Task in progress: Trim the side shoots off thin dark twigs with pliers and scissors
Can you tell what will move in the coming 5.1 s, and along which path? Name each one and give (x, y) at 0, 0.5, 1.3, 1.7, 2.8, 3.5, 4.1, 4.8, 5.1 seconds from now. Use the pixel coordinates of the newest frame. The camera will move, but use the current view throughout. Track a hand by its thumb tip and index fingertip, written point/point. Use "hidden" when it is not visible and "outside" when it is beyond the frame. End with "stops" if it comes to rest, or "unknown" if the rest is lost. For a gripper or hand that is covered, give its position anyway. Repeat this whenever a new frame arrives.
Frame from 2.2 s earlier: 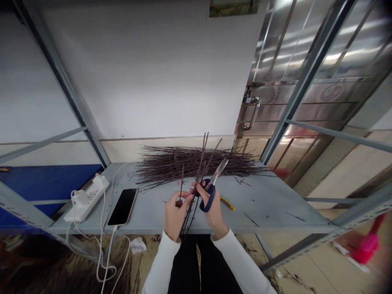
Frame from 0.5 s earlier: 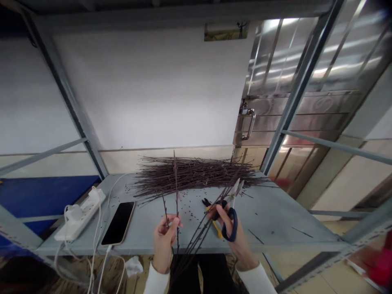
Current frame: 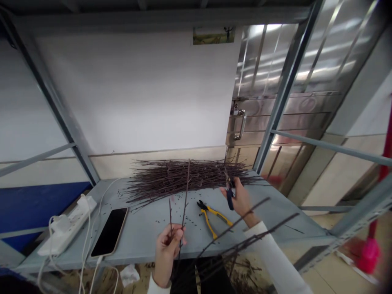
blue-handled scissors: (229, 186) (209, 181) (204, 182) (215, 182) (203, 208) (195, 227) (201, 184) (207, 167) (211, 165)
small bunch of thin dark twigs: (193, 237) (197, 235) (193, 240) (187, 232) (185, 217) (185, 218) (188, 214) (192, 203) (192, 204)
left hand: (181, 229)/(183, 231) (186, 229)/(189, 230) (185, 230)/(189, 233) (180, 213)/(180, 215) (180, 212)/(180, 213) (181, 213)/(181, 215) (184, 219)/(186, 218) (183, 218)/(183, 216) (182, 219)/(180, 218)
right hand: (220, 187)/(228, 185) (200, 182)/(208, 175) (199, 185)/(210, 186) (207, 184)/(218, 188) (193, 213)/(200, 217) (182, 237)/(195, 239) (186, 191)/(191, 188) (193, 172)/(196, 171) (197, 169)/(199, 170)

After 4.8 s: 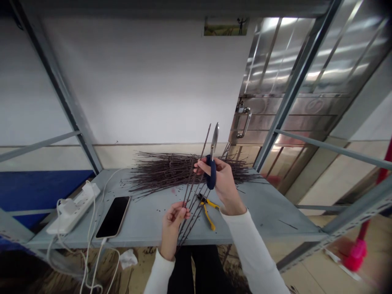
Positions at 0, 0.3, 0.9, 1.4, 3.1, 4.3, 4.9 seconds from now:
blue-handled scissors: (212, 158) (215, 157) (231, 176) (242, 188) (258, 183) (222, 216) (206, 216)
small bunch of thin dark twigs: (195, 193) (195, 193) (198, 198) (202, 215) (204, 211) (194, 205) (192, 201)
left hand: (185, 206)/(184, 205) (184, 207)/(181, 207) (186, 210)/(185, 208) (191, 218)/(189, 217) (192, 218)/(192, 218) (187, 214)/(185, 216) (185, 212)/(184, 213)

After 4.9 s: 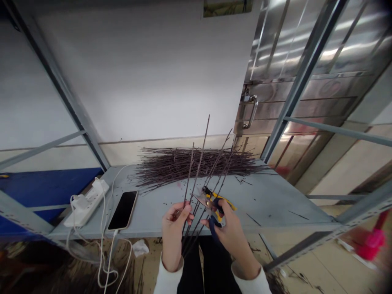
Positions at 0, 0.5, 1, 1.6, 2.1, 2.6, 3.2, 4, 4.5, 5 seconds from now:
blue-handled scissors: (211, 208) (210, 206) (211, 206) (232, 206) (210, 212) (209, 211) (213, 212) (208, 212) (203, 214) (211, 194)
small bunch of thin dark twigs: (197, 194) (196, 194) (195, 195) (192, 193) (189, 193) (187, 196) (187, 194) (186, 195) (187, 194) (197, 185)
left hand: (191, 205)/(190, 206) (190, 206)/(189, 205) (193, 206)/(192, 205) (186, 204)/(183, 203) (182, 198)/(180, 196) (178, 198)/(176, 194) (180, 201)/(175, 195) (179, 201)/(174, 195) (176, 198)/(174, 189) (187, 219)/(186, 218)
right hand: (206, 216)/(212, 209) (207, 210)/(213, 206) (211, 210)/(214, 209) (222, 205)/(228, 213) (195, 211)/(200, 215) (196, 212)/(199, 215) (202, 209)/(200, 215) (193, 219)/(199, 219) (186, 219)/(193, 220) (195, 196)/(202, 198)

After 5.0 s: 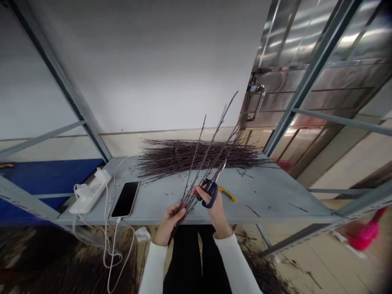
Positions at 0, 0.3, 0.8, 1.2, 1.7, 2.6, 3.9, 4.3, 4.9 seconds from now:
blue-handled scissors: (213, 185) (216, 187) (222, 190) (224, 190) (223, 190) (220, 191) (222, 189) (222, 191) (224, 193)
small bunch of thin dark twigs: (198, 176) (197, 179) (193, 183) (192, 185) (198, 180) (191, 181) (195, 179) (200, 182) (200, 180)
left hand: (188, 208)/(187, 207) (185, 204)/(184, 206) (181, 204)/(178, 204) (183, 202)/(180, 203) (193, 205)/(186, 205) (188, 207)/(179, 208) (190, 208)/(181, 211) (193, 209)/(186, 213) (194, 202)/(183, 205)
right hand: (197, 187)/(203, 188) (201, 186)/(206, 189) (205, 188)/(209, 191) (206, 187)/(209, 190) (206, 189)/(213, 191) (202, 190)/(209, 193) stops

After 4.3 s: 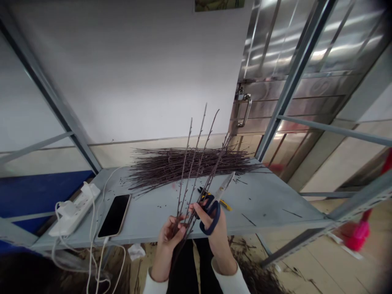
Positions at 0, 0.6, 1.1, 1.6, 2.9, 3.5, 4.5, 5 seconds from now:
blue-handled scissors: (215, 204) (216, 206) (217, 208) (208, 206) (215, 202) (216, 206) (228, 213) (227, 219)
left hand: (186, 226)/(178, 230) (186, 217)/(175, 222) (187, 221)/(174, 225) (186, 220)/(177, 225) (188, 222)/(178, 226) (187, 222)/(173, 227) (188, 228)/(187, 216) (190, 230)/(190, 222)
right hand: (195, 203)/(203, 205) (195, 205)/(201, 207) (196, 206)/(203, 210) (197, 207)/(202, 212) (215, 208)/(217, 199) (219, 209)/(218, 206) (220, 212)/(226, 215) (220, 220)/(222, 220)

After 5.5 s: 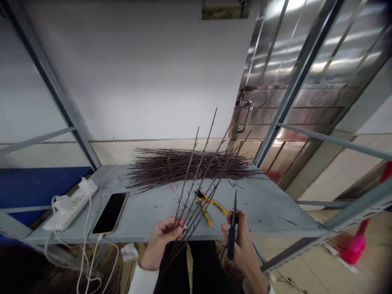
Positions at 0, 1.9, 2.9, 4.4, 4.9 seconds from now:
blue-handled scissors: (233, 225) (236, 206) (201, 201) (207, 199) (209, 207)
small bunch of thin dark twigs: (194, 198) (184, 191) (182, 190) (183, 194) (183, 195)
left hand: (185, 227)/(183, 223) (178, 221)/(176, 215) (175, 218)/(174, 209) (179, 227)/(179, 222) (179, 226)/(179, 221)
right hand: (224, 223)/(227, 216) (226, 204)/(233, 214) (186, 206)/(193, 205) (192, 202)/(200, 204) (202, 207)/(202, 211)

